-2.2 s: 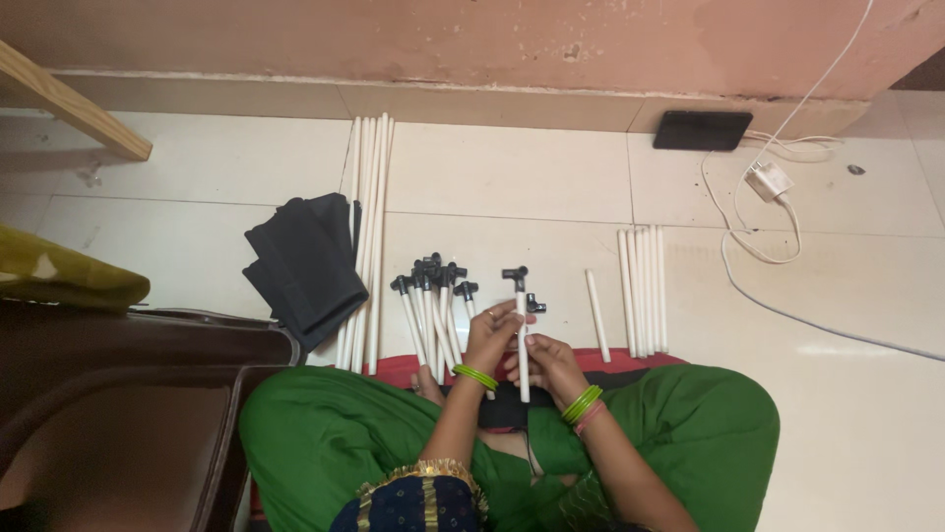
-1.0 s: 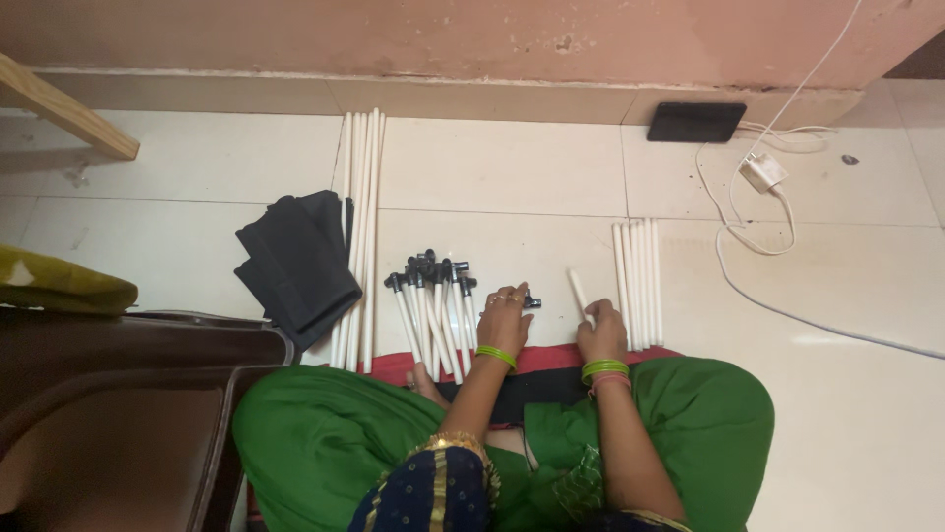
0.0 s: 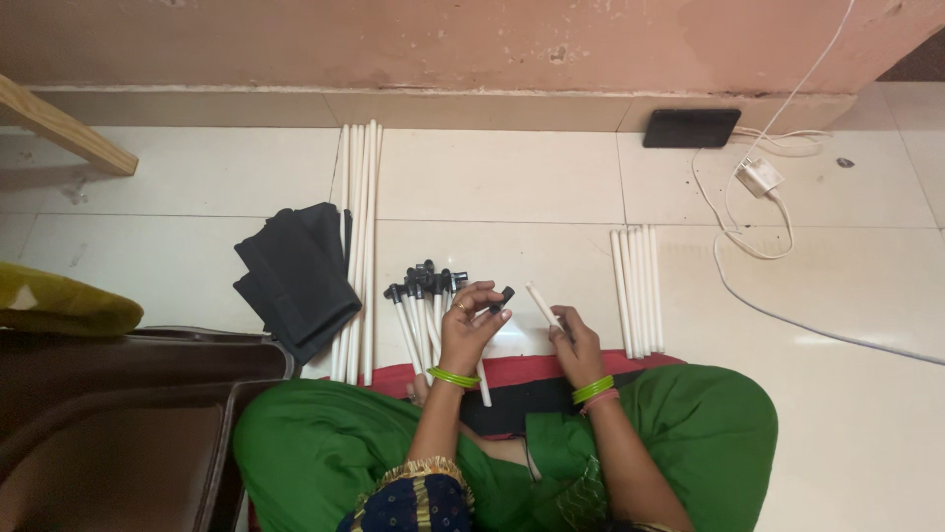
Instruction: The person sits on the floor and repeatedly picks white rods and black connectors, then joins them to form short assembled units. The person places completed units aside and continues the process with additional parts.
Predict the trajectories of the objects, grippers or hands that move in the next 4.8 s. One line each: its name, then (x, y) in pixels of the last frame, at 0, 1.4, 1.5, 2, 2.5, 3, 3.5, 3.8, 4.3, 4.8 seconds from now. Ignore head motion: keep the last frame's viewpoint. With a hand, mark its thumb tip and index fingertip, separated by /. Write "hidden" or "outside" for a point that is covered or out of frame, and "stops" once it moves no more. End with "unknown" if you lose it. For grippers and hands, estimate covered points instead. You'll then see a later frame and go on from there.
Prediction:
black corner connector: (501, 300) (477, 291) (479, 291) (491, 301) (499, 305) (505, 314) (508, 299) (510, 304) (524, 309) (519, 287)
short white rod: (552, 318) (546, 332) (544, 332) (535, 336) (535, 337) (540, 371) (538, 361) (531, 350) (533, 348) (525, 351)
left hand: (507, 316)/(499, 298) (475, 299)/(480, 291) (478, 297)/(482, 289) (492, 301)/(484, 290) (502, 306)/(501, 288) (507, 318)/(512, 299) (490, 301)/(490, 275) (511, 319)/(508, 290) (526, 335)/(509, 285) (554, 457)/(553, 439)
right hand: (555, 326)/(553, 313) (543, 334)/(543, 321) (541, 336)/(540, 323) (534, 339)/(532, 328) (533, 341)/(534, 325) (539, 357)/(517, 359) (530, 347)/(514, 344) (525, 350)/(516, 340) (533, 346)/(529, 329) (518, 343)/(520, 328)

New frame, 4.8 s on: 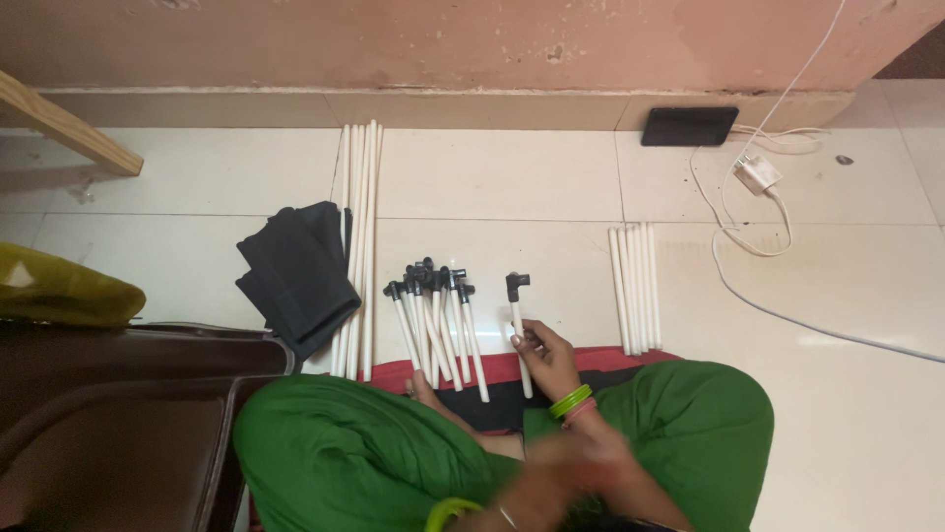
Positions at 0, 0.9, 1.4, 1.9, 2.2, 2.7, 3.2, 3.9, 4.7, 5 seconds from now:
black corner connector: (515, 284) (517, 284) (526, 277) (510, 294) (492, 293) (479, 291) (473, 295) (461, 287) stops
short white rod: (521, 347) (525, 347) (528, 329) (519, 334) (506, 340) (497, 356) (478, 360) (462, 350) stops
medium white rod: (620, 291) (620, 291) (620, 291) (620, 291) (620, 291) (607, 280) (583, 281) (523, 309) stops
left hand: (543, 451)/(542, 433) (577, 461)/(597, 450) (532, 398)/(532, 337) (517, 314)/(507, 281) (501, 305)/(494, 277) (488, 300)/(473, 268) (480, 303)/(468, 270) (471, 294)/(460, 265) (463, 299)/(455, 270) (464, 301)/(456, 270)
right hand: (515, 339)/(516, 325) (517, 339)/(518, 325) (524, 335)/(523, 321) (516, 343)/(521, 324) (597, 295)/(603, 288) (607, 308)/(618, 302) (600, 303)/(609, 298) (559, 328)/(549, 307) (550, 331)/(547, 311) (551, 334)/(546, 313)

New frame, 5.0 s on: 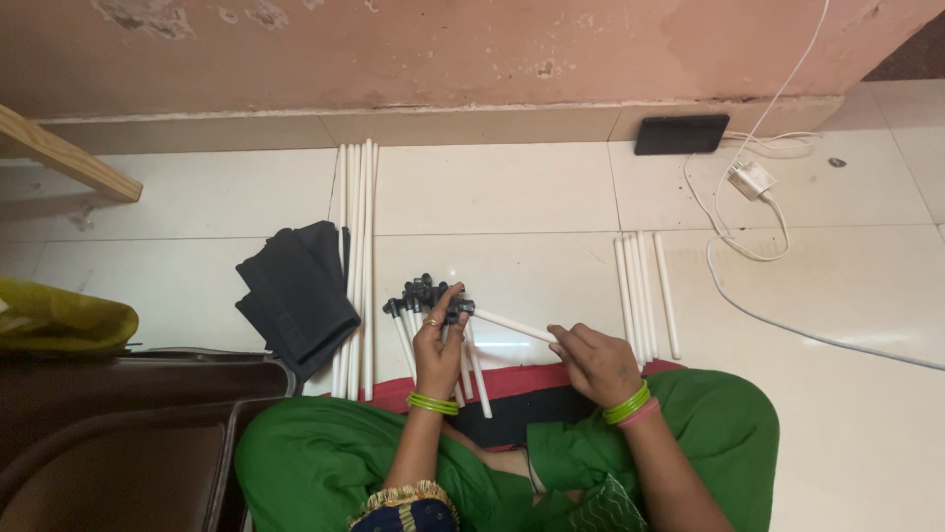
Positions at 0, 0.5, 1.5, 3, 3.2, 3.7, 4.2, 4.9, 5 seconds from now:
short white rod with black connector: (477, 366) (477, 366) (477, 366) (598, 340) (601, 340) (597, 337) stops
black corner connector: (459, 307) (464, 307) (445, 301) (366, 316) (374, 318) (379, 319) (384, 321) (374, 317) (371, 320)
medium white rod: (532, 331) (533, 340) (531, 329) (460, 294) (476, 299) stops
left hand: (466, 317)/(457, 286) (460, 320)/(466, 283) (441, 316)/(439, 286) (387, 307)/(375, 301) (397, 310)/(385, 303) (402, 313)/(392, 305) (407, 315)/(395, 307) (398, 311)/(394, 308) (395, 311)/(392, 308)
right hand: (555, 347)/(549, 326) (557, 353)/(550, 343) (566, 352)/(562, 341) (609, 308)/(599, 293) (606, 308)/(600, 292) (601, 309)/(595, 295) (597, 311)/(591, 299) (604, 317)/(600, 300) (601, 322)/(598, 304)

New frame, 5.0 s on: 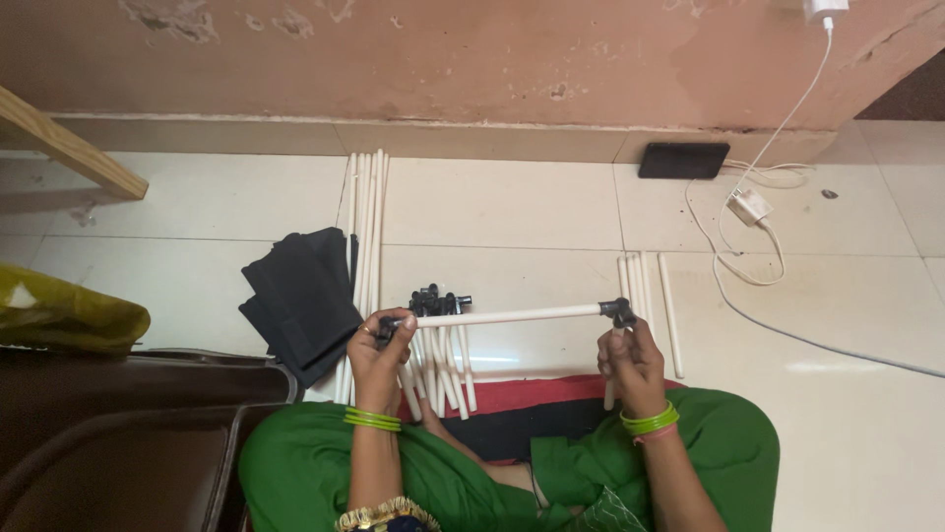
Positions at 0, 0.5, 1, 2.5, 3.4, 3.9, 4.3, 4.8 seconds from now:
short white rod with black connector: (613, 352) (616, 356) (621, 367) (613, 374) (611, 390) (644, 386) (647, 388) (653, 393)
black corner connector: (388, 327) (387, 327) (388, 335) (392, 345) (394, 344) (552, 195) (544, 200) (558, 201)
medium white rod: (508, 315) (509, 321) (515, 330) (518, 339) (511, 345) (621, 266) (620, 270) (630, 273)
bunch of white rods with black connectors: (440, 350) (440, 350) (440, 350) (440, 350) (440, 350) (445, 348) (457, 348) (528, 335)
left hand: (413, 319)/(409, 316) (411, 320)/(407, 317) (417, 319)/(415, 327) (412, 322)/(413, 321) (407, 316)/(414, 330) (444, 331)/(394, 314) (480, 351)/(425, 317) (550, 344)/(499, 305)
right hand: (614, 337)/(611, 320) (634, 340)/(620, 302) (641, 335)/(620, 326) (643, 341)/(620, 329) (610, 342)/(607, 346) (695, 324)/(684, 335) (695, 326)/(685, 336) (708, 334)/(693, 339)

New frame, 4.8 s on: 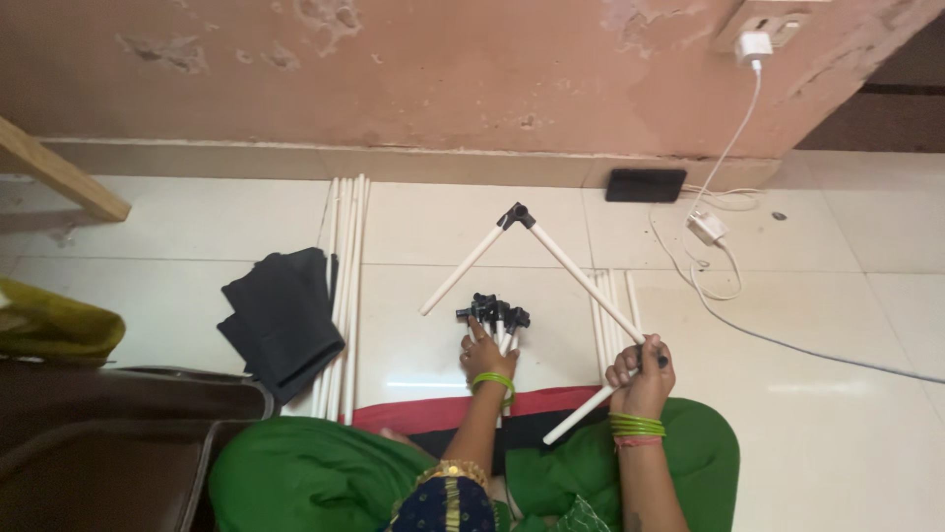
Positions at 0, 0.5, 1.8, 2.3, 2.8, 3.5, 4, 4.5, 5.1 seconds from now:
short white rod with black connector: (605, 393) (609, 393) (588, 391) (587, 391) (578, 394) (532, 386) (519, 390) (495, 406) (495, 406)
black corner connector: (517, 216) (520, 214) (530, 215) (528, 213) (500, 235) (468, 252) (468, 265) stops
short white rod: (462, 269) (467, 268) (465, 262) (464, 260) (455, 274) (421, 289) (414, 293) (407, 279) (407, 279)
medium white rod: (585, 282) (588, 280) (583, 283) (581, 283) (559, 290) (519, 293) (514, 307) stops
bunch of white rods with black connectors: (495, 346) (548, 353) (521, 355) stops
black fabric panel: (283, 321) (283, 321) (283, 321) (283, 321) (280, 315) (297, 307) (302, 308) (382, 329) (356, 313)
left hand: (517, 354)/(467, 318) (571, 368)/(517, 325) (362, 332)/(359, 323) (358, 311)/(342, 289) (295, 323)/(250, 316) (286, 297)/(268, 290) (343, 291)/(330, 286) (442, 334)/(425, 330) (298, 275)/(291, 274)
right hand: (657, 337)/(645, 343) (661, 338)/(648, 342) (641, 336)/(631, 347) (643, 337)/(632, 347) (617, 337)/(615, 343) (567, 330)/(568, 338) (555, 347)/(567, 331) (464, 342)/(463, 304) (470, 379)/(475, 371)

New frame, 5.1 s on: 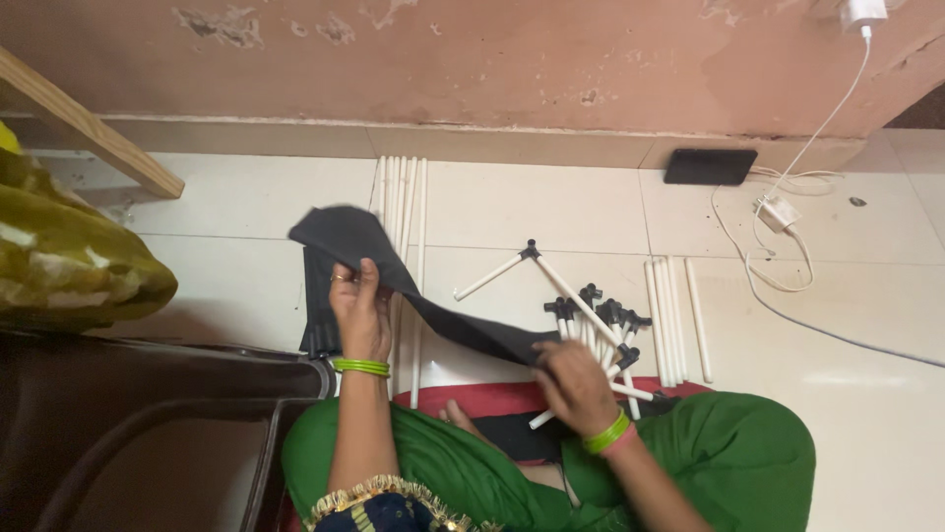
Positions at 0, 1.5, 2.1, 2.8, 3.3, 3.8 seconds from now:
black fabric panel: (421, 300) (523, 287) (523, 287) (523, 287) (520, 287) (520, 280)
long white rod: (419, 281) (419, 281) (424, 283) (506, 312) (553, 288) (553, 302)
left hand: (368, 261)/(361, 260) (460, 276)/(457, 264) (422, 323)/(413, 319) (513, 329)/(508, 326) (488, 352)/(466, 354) (470, 328)/(473, 329)
right hand: (536, 371)/(543, 363) (612, 344)/(619, 323) (625, 357)/(624, 346) (559, 372)/(529, 367) (606, 433)/(581, 401) (666, 476)/(657, 446)

